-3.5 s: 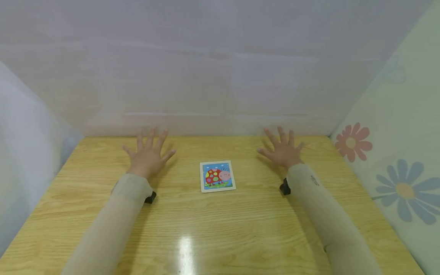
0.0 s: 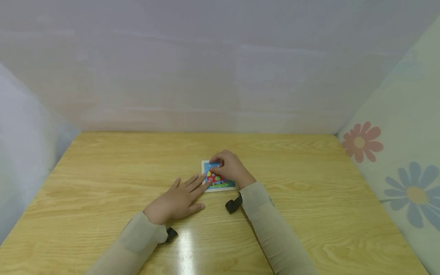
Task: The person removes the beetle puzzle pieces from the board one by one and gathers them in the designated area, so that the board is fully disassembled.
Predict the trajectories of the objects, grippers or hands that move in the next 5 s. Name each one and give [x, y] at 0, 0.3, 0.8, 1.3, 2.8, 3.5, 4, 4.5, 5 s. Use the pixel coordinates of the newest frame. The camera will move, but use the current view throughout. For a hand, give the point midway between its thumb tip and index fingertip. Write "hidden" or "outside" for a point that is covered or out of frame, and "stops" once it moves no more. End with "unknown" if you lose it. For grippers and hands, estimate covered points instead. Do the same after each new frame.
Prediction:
blue corner puzzle piece with red and yellow patch: [208, 167] [208, 166] [208, 167] [209, 166] [209, 166] [209, 165] [211, 163] [224, 154] [243, 150]
right hand: [204, 167] [204, 167] [203, 167] [204, 167] [205, 166] [206, 162] [207, 158] [222, 150] [240, 146]

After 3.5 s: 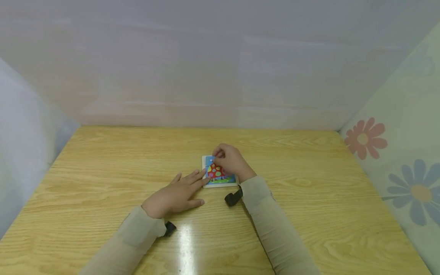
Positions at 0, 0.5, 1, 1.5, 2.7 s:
blue corner puzzle piece with red and yellow patch: [210, 161] [212, 159] [225, 150] [244, 147] [250, 150]
right hand: [207, 158] [208, 155] [223, 146] [241, 142] [247, 145]

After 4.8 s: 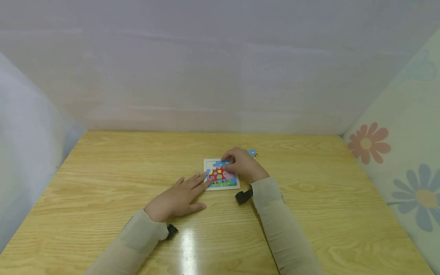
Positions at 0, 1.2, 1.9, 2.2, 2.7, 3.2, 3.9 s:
blue edge puzzle piece with red tips: [219, 164] [220, 164] [220, 163] [220, 163] [222, 161] [229, 155] [247, 150]
right hand: [217, 165] [216, 164] [217, 162] [217, 161] [220, 157] [228, 152] [245, 145]

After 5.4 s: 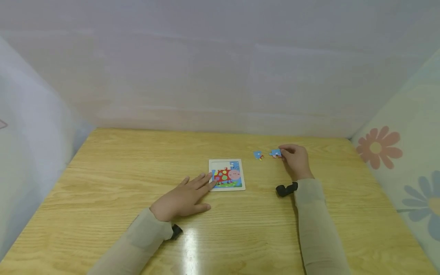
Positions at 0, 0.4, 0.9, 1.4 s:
right hand: [274, 149] [274, 150] [270, 147] [249, 151]

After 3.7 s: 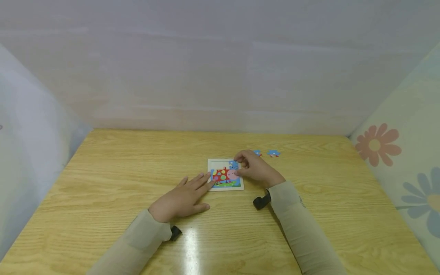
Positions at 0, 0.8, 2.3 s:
blue sky corner puzzle piece: [234, 164] [234, 164] [264, 150]
right hand: [229, 167] [230, 162] [260, 147]

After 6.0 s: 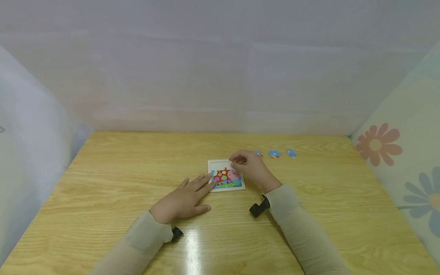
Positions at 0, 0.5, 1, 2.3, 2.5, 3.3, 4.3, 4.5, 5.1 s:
red spotted puzzle piece with blue edge: [216, 175] [216, 175] [216, 175] [216, 174] [215, 174] [216, 174] [215, 174] [216, 174] [221, 167]
right hand: [225, 163] [217, 171] [215, 173] [215, 173] [215, 172] [214, 171] [214, 170] [214, 170] [219, 163]

